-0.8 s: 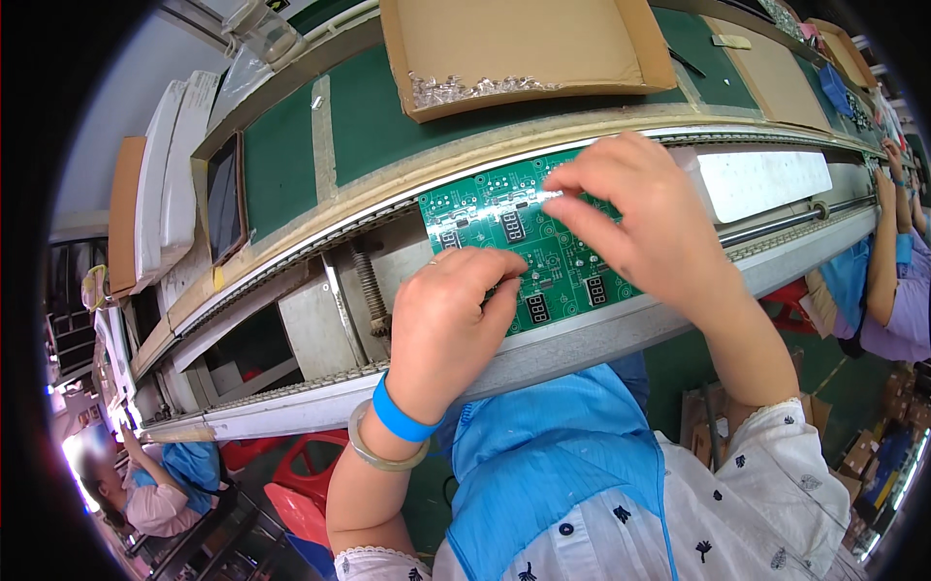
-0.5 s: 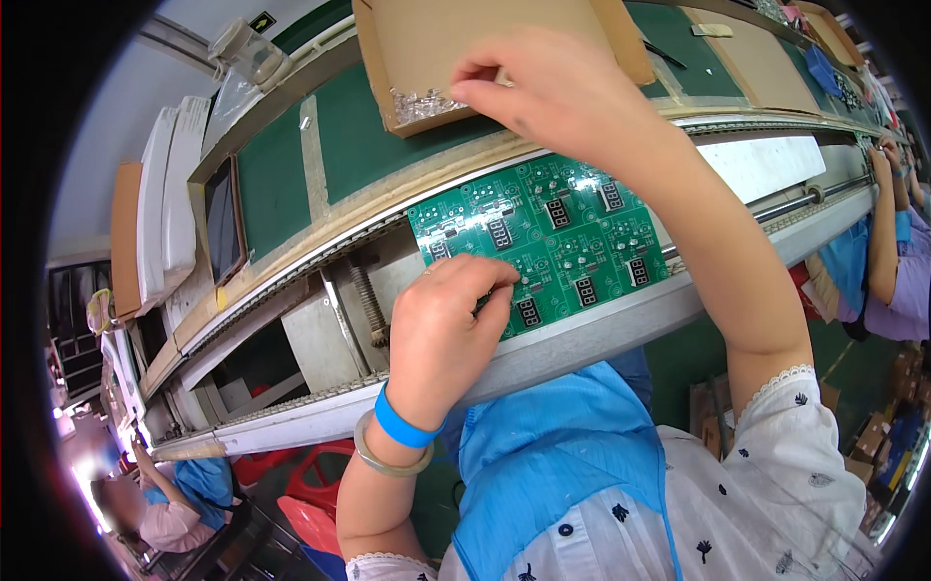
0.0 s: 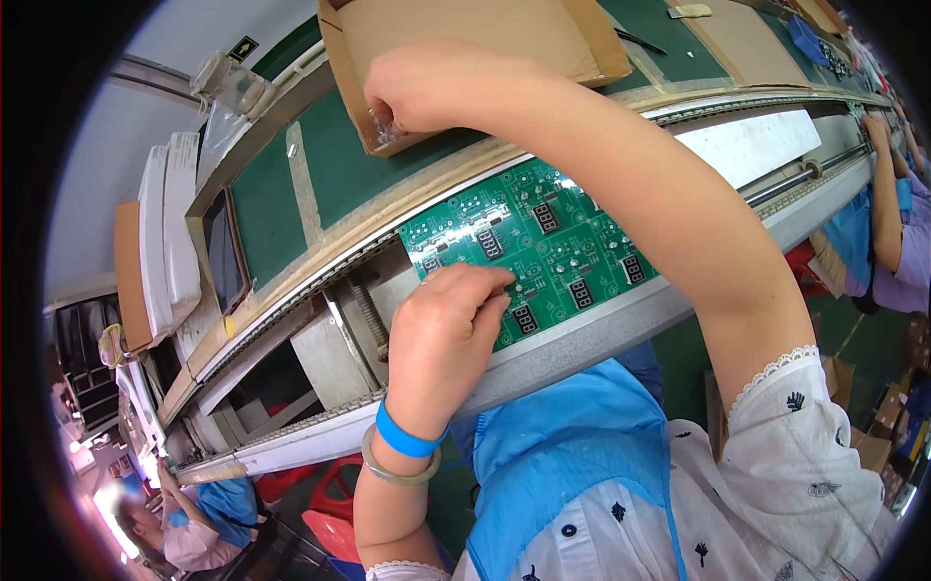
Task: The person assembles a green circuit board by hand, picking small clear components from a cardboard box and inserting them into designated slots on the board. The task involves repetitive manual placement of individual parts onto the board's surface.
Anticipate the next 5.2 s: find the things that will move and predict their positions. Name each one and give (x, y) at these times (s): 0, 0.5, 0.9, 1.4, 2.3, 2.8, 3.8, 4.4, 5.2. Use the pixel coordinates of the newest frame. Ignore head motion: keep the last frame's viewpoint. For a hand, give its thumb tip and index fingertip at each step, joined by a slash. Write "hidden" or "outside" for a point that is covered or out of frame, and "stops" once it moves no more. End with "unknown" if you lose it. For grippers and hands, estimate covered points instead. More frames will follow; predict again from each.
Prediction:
small clear component: hidden (413, 72) (470, 276) (476, 288) (467, 311) (466, 311) hidden hidden hidden
small clear component: hidden hidden hidden hidden (404, 136) (377, 215) (407, 271) (458, 304) (457, 310)
left hand: (499, 299)/(505, 287) (399, 119)/(396, 113) (448, 104)/(446, 87) (451, 95)/(449, 85) (396, 157)/(397, 129) (368, 228)/(370, 208) (397, 282)/(398, 262) (446, 317)/(449, 301) (443, 322)/(446, 309)
right hand: (405, 118)/(394, 111) (437, 83)/(429, 70) (483, 276)/(471, 264) (483, 286)/(475, 274) (473, 306)/(485, 295) (473, 305)/(487, 293) (473, 308)/(483, 290) (494, 265)/(502, 249) (493, 266)/(506, 254)

